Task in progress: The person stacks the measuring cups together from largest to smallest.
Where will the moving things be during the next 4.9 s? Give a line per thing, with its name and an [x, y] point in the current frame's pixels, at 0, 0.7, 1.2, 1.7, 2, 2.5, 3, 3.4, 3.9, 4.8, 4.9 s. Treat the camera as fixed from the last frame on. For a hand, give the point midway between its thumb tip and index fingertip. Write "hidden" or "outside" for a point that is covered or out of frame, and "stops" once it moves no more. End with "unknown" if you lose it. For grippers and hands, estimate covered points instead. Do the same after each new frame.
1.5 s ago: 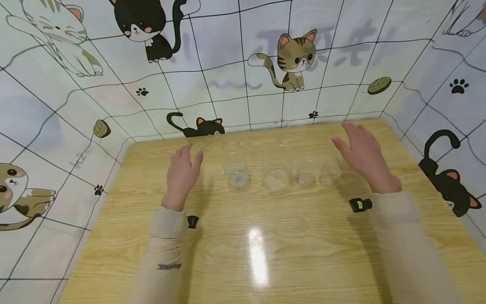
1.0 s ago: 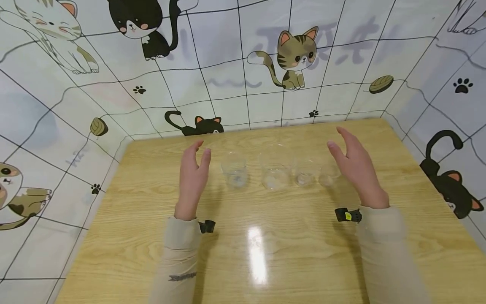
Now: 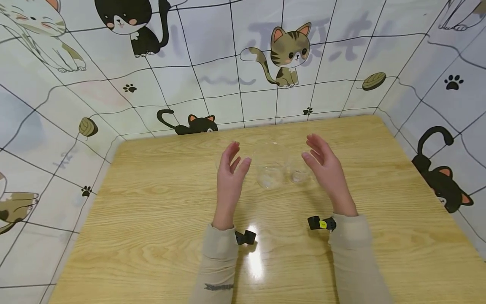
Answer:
largest clear measuring cup: [270, 165] [270, 165] [270, 165] [270, 165] [270, 165] [268, 165] [265, 165] [264, 165] [261, 166] stops
left hand: [245, 151] [261, 155] [262, 158] [263, 160] stops
right hand: [311, 143] [299, 148] [291, 152] [287, 154] [286, 155] [283, 156] [278, 158] [275, 159] [272, 160] [269, 163] [269, 163]

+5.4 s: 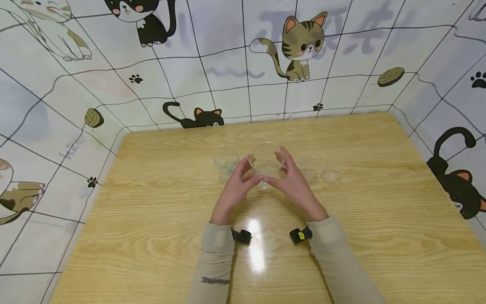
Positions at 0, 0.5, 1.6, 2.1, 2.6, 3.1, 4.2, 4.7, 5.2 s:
left hand: [259, 164] [260, 165] [258, 166] [253, 167] [247, 165] [234, 159] [219, 154] [214, 155] [213, 156]

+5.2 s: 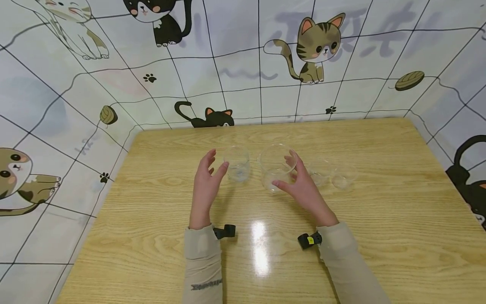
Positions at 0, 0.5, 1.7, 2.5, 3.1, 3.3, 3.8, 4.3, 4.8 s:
left hand: [224, 156] [229, 160] [238, 161] stops

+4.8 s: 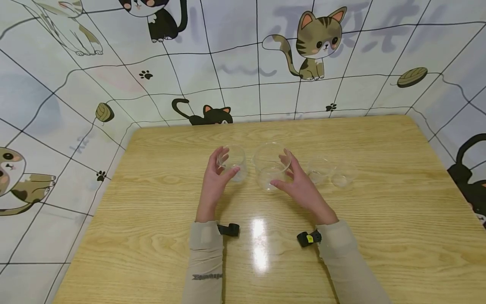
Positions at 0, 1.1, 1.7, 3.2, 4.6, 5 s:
second-largest clear measuring cup: [233, 163] [231, 158] [230, 154] [237, 145] [256, 143] [261, 146]
left hand: [233, 157] [230, 150] [230, 148] [236, 139] [256, 135] [261, 138]

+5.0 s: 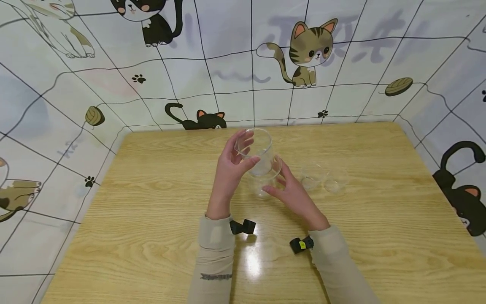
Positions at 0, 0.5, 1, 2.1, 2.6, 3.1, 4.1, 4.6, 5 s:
second-largest clear measuring cup: [255, 151] [255, 153] [255, 156] [257, 162] [259, 165] stops
left hand: [255, 143] [254, 145] [254, 147] [258, 153] [260, 156] [261, 159] stops

